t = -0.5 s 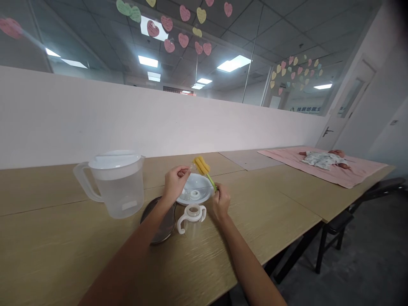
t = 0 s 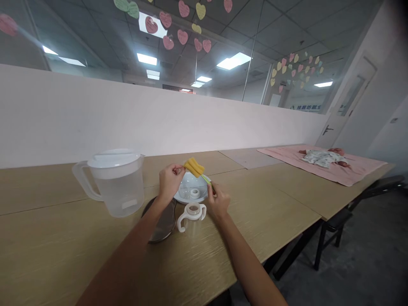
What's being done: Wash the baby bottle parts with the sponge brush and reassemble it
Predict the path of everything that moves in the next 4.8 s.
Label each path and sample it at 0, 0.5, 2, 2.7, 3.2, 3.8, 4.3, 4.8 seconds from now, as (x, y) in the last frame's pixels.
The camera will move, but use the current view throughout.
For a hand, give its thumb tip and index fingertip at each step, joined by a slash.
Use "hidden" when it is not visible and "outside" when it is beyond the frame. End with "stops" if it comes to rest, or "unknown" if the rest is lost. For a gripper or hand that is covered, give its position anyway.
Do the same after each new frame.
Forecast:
yellow sponge brush: (201, 174) (214, 170) (207, 175) (208, 174) (205, 177) (207, 174) (211, 176) (212, 176)
clear silicone nipple: (186, 166) (184, 164) (191, 165) (190, 163) (186, 161) (198, 165) (190, 162) (191, 163)
left hand: (184, 169)/(183, 170) (182, 167)/(182, 168) (190, 166)/(188, 170) (186, 163)/(190, 172) (188, 162)/(189, 169) (196, 169)/(197, 168) (190, 164)/(191, 162) (191, 165)/(192, 163)
right hand: (210, 186)/(209, 184) (218, 183)/(217, 181) (212, 186)/(210, 187) (213, 185)/(211, 187) (211, 188)/(211, 193) (212, 184)/(211, 191) (221, 185)/(215, 193) (222, 185)/(216, 192)

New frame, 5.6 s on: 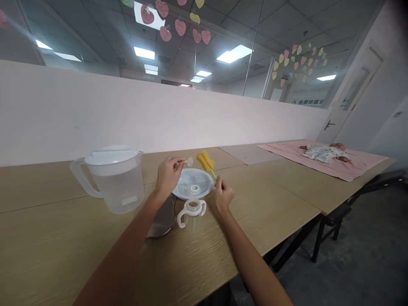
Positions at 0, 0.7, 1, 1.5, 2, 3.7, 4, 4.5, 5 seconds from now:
yellow sponge brush: (206, 172) (203, 173) (200, 175) (198, 178) (200, 176) stops
clear silicone nipple: (189, 162) (184, 155) (180, 155) (175, 151) (184, 156) (161, 201) hidden hidden hidden
left hand: (185, 162)/(186, 161) (185, 160)/(187, 161) (183, 160)/(184, 160) (176, 157)/(179, 156) (188, 162)/(183, 161) (169, 194)/(163, 194) (163, 203)/(159, 198) (188, 185)/(189, 186) (186, 189)/(186, 185)

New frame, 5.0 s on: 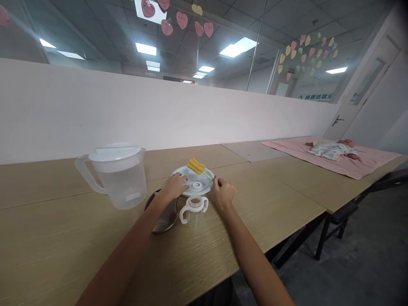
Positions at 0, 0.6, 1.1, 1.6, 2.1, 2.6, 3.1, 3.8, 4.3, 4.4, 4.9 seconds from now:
clear bottle cap: (186, 182) (184, 165) (188, 158) (181, 156) (187, 159) (181, 159) (182, 160) (189, 170) (195, 171) (196, 171) (195, 168)
left hand: (188, 186)/(188, 182) (186, 170)/(186, 160) (189, 164)/(187, 153) (182, 162)/(181, 148) (184, 166)/(189, 147) (184, 164)/(181, 142) (182, 166)/(181, 143) (195, 170)/(194, 161) (197, 174)/(201, 172) (197, 177)/(201, 174) (196, 176)/(201, 159)

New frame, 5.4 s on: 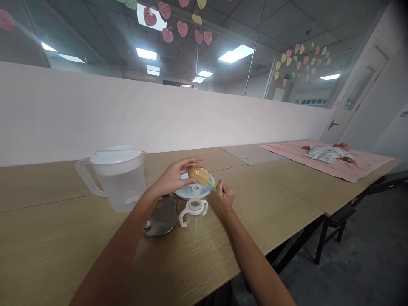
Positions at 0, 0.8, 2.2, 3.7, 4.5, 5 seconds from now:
clear bottle cap: (196, 173) (195, 175) (164, 201) hidden (170, 199) (170, 199)
left hand: (198, 183)/(202, 161) (197, 183)/(200, 158) (169, 200)/(173, 188) unknown

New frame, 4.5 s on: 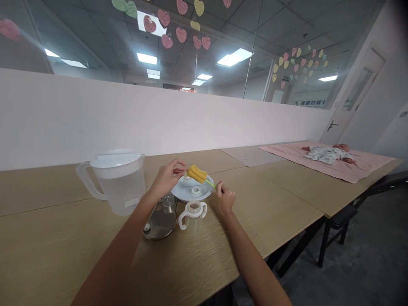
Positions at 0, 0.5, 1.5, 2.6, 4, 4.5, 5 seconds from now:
clear nipple with straw piece: (185, 176) (185, 175) (188, 168) (185, 166) (186, 165) (187, 169) (188, 170)
left hand: (185, 173)/(186, 167) (184, 171)/(186, 167) (186, 167)/(185, 164) (179, 167)/(185, 165) (182, 166)/(186, 164) stops

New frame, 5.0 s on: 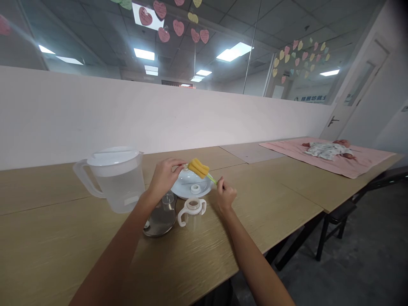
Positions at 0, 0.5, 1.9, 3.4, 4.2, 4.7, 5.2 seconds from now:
yellow sponge brush: (206, 174) (207, 173) (206, 173) (208, 172) (204, 169) (200, 183) (202, 184)
left hand: (182, 166)/(187, 164) (180, 165)/(187, 164) (184, 166)/(188, 162) (162, 204)/(168, 202) (168, 194)/(173, 196) (170, 195)/(175, 194) (176, 190)/(179, 192)
right hand: (223, 179)/(218, 189) (224, 178)/(219, 188) (223, 178)/(219, 189) (217, 177)/(220, 187) (218, 181)/(216, 178) (217, 184)/(213, 182) (218, 185)/(214, 184)

